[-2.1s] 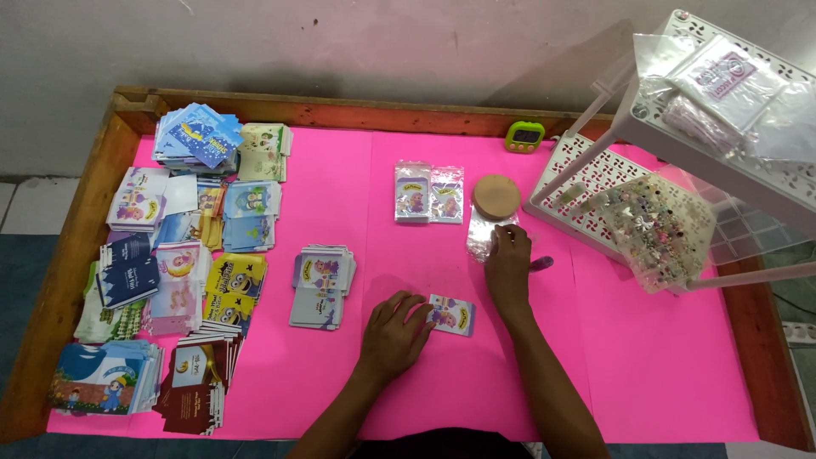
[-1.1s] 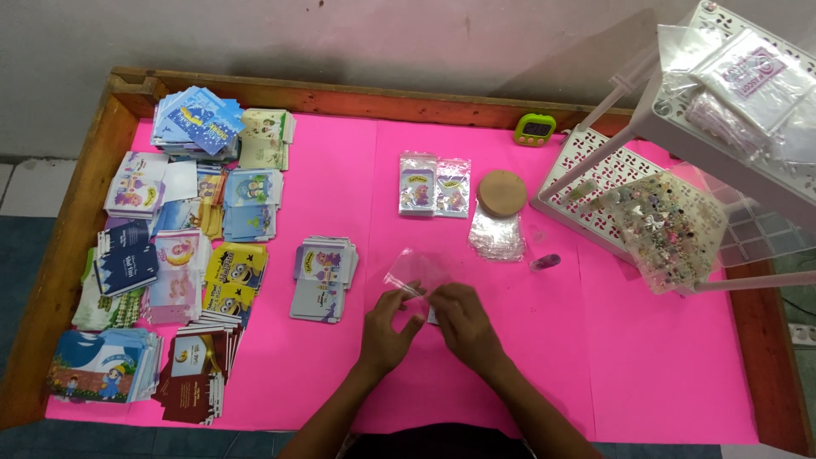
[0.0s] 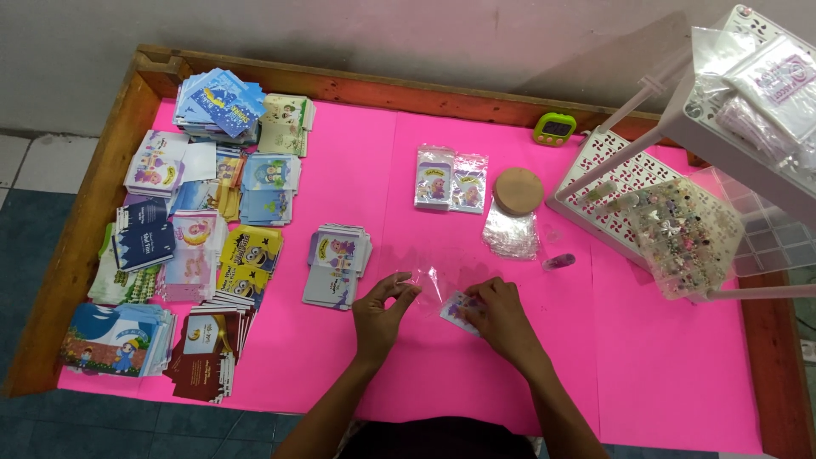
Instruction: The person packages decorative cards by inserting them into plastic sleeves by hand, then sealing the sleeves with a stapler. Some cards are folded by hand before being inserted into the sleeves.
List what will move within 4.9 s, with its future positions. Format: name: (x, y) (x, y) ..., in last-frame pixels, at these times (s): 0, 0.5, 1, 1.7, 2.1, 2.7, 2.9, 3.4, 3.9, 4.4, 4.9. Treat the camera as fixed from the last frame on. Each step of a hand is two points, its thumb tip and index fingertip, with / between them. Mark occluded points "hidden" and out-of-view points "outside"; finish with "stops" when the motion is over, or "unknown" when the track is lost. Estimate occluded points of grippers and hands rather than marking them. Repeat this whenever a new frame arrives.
folded purple cartoon card: (463, 312) (472, 304) (457, 307) (463, 299) (454, 301) (444, 308) (446, 306) (448, 308) (447, 305) (430, 291) (440, 282)
clear plastic sleeve: (422, 282) (407, 273) (410, 286) (408, 279) (399, 268) (419, 273) (421, 272) (421, 274) (416, 270) (423, 281) (435, 279)
left hand: (418, 289)/(411, 275) (405, 279)/(409, 279) (406, 278)/(410, 282) (397, 275)/(401, 275) (395, 276)/(398, 276) (409, 281)/(413, 276) (414, 283)/(418, 276) (410, 283)/(412, 270) (431, 299)/(409, 267) (433, 299)/(407, 264) (416, 288)/(414, 281)
right hand: (465, 314)/(465, 294) (470, 298)/(477, 291) (456, 301)/(464, 292) (464, 292)/(472, 286) (454, 295)/(461, 286) (449, 305)/(449, 291) (451, 303)/(455, 282) (449, 304)/(456, 284) (448, 304)/(455, 281) (443, 302)/(449, 282) (454, 293)/(458, 289)

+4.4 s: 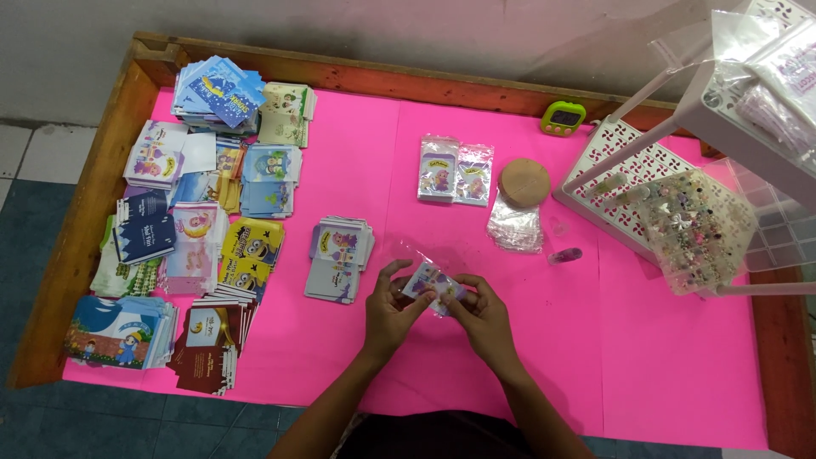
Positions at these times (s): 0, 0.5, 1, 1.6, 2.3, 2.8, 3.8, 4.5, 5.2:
folded purple cartoon card: (432, 288) (442, 279) (443, 282) (440, 279) (439, 287) (427, 274) (478, 242) (481, 247) (451, 259)
clear plastic sleeve: (425, 278) (437, 275) (440, 279) (439, 278) (438, 285) (428, 268) (478, 240) (482, 241) (447, 255)
left hand: (435, 297)/(409, 260) (418, 285)/(416, 277) (419, 287)/(419, 283) (418, 283)/(417, 280) (418, 285)/(419, 277) (421, 291)/(414, 283) (466, 238)/(464, 243) (480, 245)/(474, 247) (448, 226)/(447, 229)
right hand: (445, 299)/(452, 279) (457, 290)/(460, 286) (451, 293)/(454, 291) (455, 291)/(459, 292) (453, 296)/(458, 293) (450, 293)/(449, 276) (480, 245)/(478, 240) (500, 244)/(484, 250) (480, 268)/(474, 275)

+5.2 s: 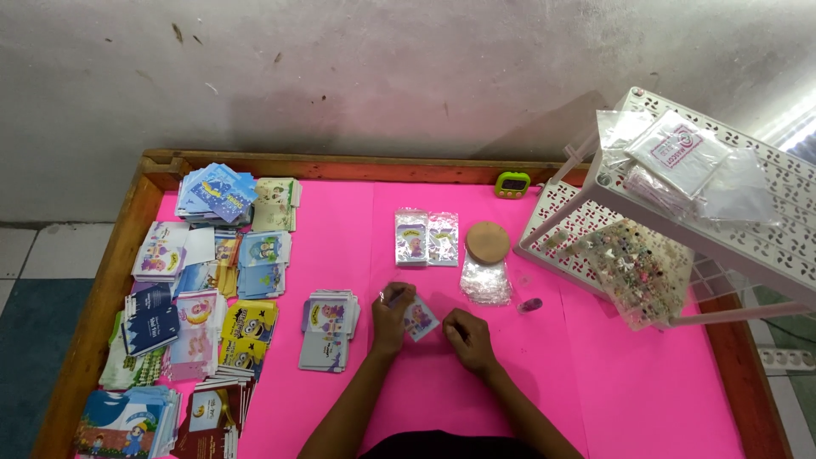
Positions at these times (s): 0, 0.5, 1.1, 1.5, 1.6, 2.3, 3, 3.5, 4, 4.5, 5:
folded purple cartoon card: (420, 319) (445, 291) (453, 294) (443, 289) (441, 288) (448, 307) (433, 286) (450, 257) (444, 244) stops
clear plastic sleeve: (416, 315) (445, 289) (453, 291) (443, 285) (441, 284) (448, 304) (432, 282) (450, 252) (443, 239) stops
left hand: (415, 289)/(414, 291) (438, 303)/(432, 294) (442, 304)/(438, 296) (434, 302)/(431, 295) (432, 301)/(427, 291) (434, 300)/(434, 298) (419, 285)/(420, 282) stops
right hand: (448, 323)/(444, 331) (451, 304)/(448, 304) (439, 315)/(450, 300) (454, 309)/(467, 294) (457, 308)/(474, 292) (444, 306)/(447, 300) (452, 302)/(454, 293) (467, 277)/(468, 270) (458, 259)/(458, 254) (438, 264)/(438, 253) (434, 265)/(447, 235)

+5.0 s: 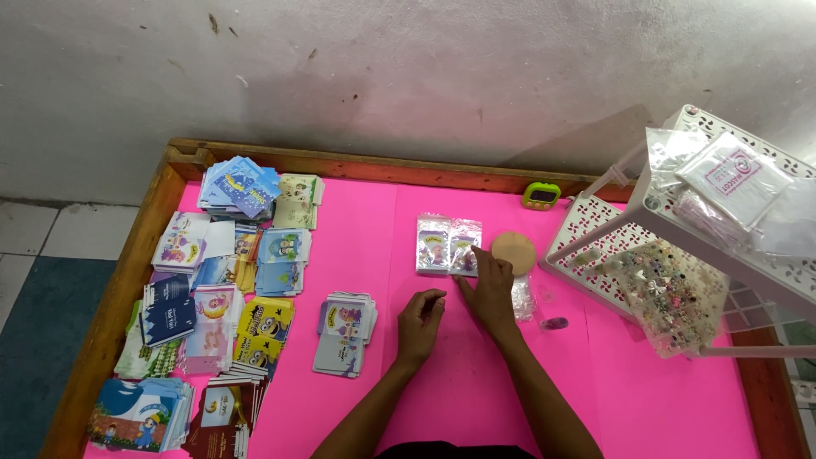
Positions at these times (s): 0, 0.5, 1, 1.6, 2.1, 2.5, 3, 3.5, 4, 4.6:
white-backed card with flaps: (340, 337) (340, 337) (340, 337) (340, 337) (345, 334) (343, 329) (345, 336) (429, 312) (462, 316) (464, 319)
left hand: (440, 301)/(444, 294) (441, 301)/(445, 296) (447, 307)/(449, 299) (417, 310)/(412, 309) (394, 317)/(372, 311) (391, 311)/(373, 314) (386, 313)/(377, 321) (430, 331)/(427, 331) (445, 286)/(442, 289) (457, 295)/(454, 293)
right hand: (455, 278)/(471, 248) (457, 278)/(471, 251) (449, 338)/(450, 321) (461, 347)/(463, 332) (458, 343)/(459, 327) (457, 338)/(458, 323) (455, 336)/(458, 320) (457, 329)/(460, 313) (490, 306)/(477, 295) (484, 295)/(481, 290)

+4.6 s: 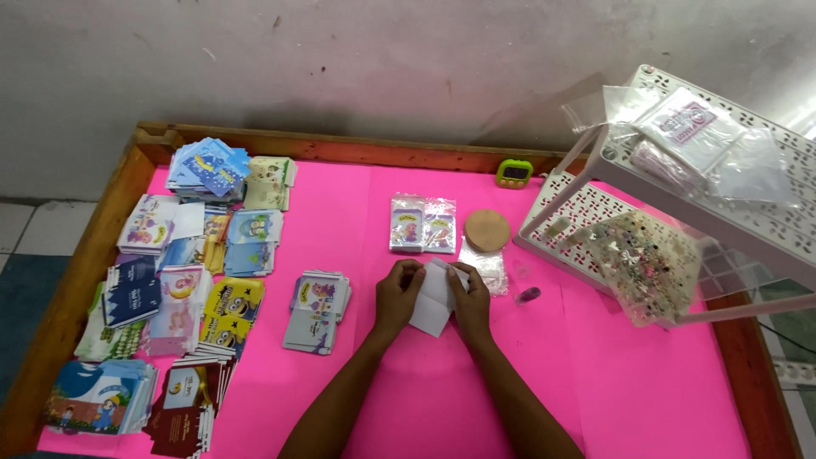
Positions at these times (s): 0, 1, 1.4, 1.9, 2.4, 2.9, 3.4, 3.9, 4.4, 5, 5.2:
white-backed card with flaps: (433, 297) (442, 310) (443, 322) (436, 335) (443, 320) (418, 300) (419, 302) (418, 301) (421, 302) (428, 315) (428, 315)
purple glue stick: (528, 295) (547, 294) (536, 281) (529, 287) (478, 287) (469, 303) (442, 323) (438, 327) (443, 323) (467, 312) (457, 308)
left hand: (423, 270)/(421, 269) (437, 282)/(438, 282) (444, 295)/(446, 293) (441, 318)/(423, 303) (427, 319)/(434, 298) (436, 333)/(416, 284) (436, 346)/(418, 286) (435, 343)/(417, 286) (438, 343)/(418, 288) (445, 356)/(430, 298) (445, 358)/(430, 298)
right hand: (451, 269)/(448, 266) (523, 281)/(569, 280) (524, 291)/(553, 271) (513, 285)/(523, 277) (479, 287)/(476, 280) (462, 301)/(465, 294) (431, 319)/(440, 316) (425, 323)/(432, 319) (431, 320)/(439, 315) (452, 306)/(459, 307) (442, 304)/(448, 298)

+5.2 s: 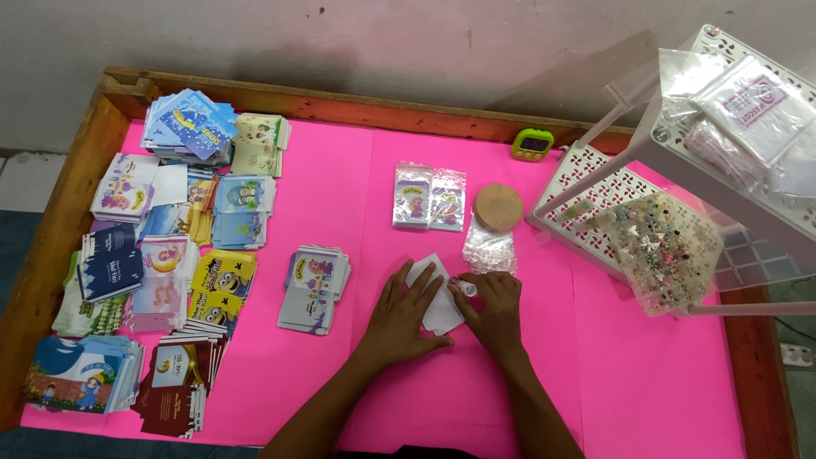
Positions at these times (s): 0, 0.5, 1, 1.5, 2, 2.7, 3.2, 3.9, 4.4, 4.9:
purple glue stick: (465, 288) (442, 316) (441, 317) (443, 318) (468, 288) (451, 313) (447, 316) (469, 291) (476, 296) (453, 304)
right hand: (453, 286)/(460, 280) (432, 314)/(437, 313) (430, 317)/(434, 314) (433, 318)/(435, 315) (454, 286)/(461, 281) (441, 314)/(445, 310) (436, 318)/(438, 311) (455, 288)/(460, 285) (464, 294)/(467, 295) (444, 306)/(446, 302)

